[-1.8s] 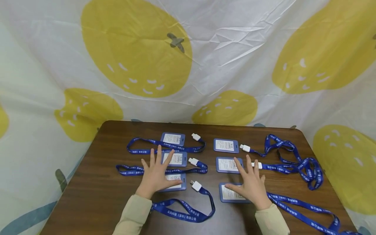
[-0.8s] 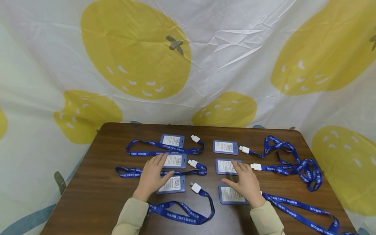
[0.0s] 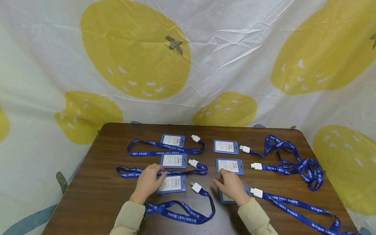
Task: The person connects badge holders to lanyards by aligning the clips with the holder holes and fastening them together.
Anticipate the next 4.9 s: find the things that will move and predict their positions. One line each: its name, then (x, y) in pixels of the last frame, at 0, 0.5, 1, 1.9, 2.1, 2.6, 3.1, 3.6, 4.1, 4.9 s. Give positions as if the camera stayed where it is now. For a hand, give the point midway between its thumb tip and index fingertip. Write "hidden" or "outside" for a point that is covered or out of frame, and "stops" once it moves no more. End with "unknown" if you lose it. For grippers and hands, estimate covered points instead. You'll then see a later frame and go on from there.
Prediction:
left hand: (165, 168) (164, 170) (164, 171) (164, 172) (165, 172) (164, 174) (167, 177) stops
right hand: (212, 176) (199, 179) (194, 183) (192, 182) (193, 181) (193, 181) (191, 180) (190, 178) (190, 178) (187, 178)

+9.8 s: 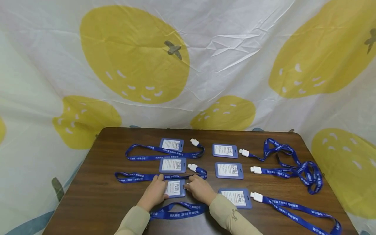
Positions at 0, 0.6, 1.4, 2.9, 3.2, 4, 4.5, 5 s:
left hand: (167, 185) (167, 185) (167, 184) (166, 182) (167, 182) (168, 181) (168, 178) (165, 168)
right hand: (184, 183) (183, 184) (184, 182) (193, 168) (191, 163) stops

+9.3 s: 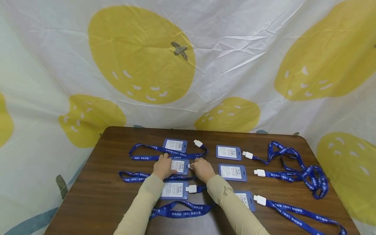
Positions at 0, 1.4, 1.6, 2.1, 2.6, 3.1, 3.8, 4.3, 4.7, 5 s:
left hand: (173, 163) (173, 165) (173, 165) (174, 164) (174, 165) (173, 164) (170, 160) (170, 159) (171, 158) (171, 153)
right hand: (189, 164) (188, 166) (188, 165) (188, 165) (188, 166) (188, 164) (199, 153) (198, 150) (199, 152) (199, 155)

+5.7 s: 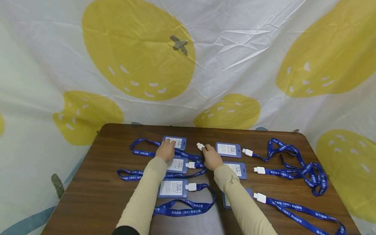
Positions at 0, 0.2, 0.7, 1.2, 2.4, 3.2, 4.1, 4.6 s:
left hand: (173, 143) (173, 144) (174, 146) (175, 146) (176, 148) (175, 148) (178, 149) (179, 150)
right hand: (201, 151) (199, 152) (195, 150) (195, 152) (196, 150) (195, 149) stops

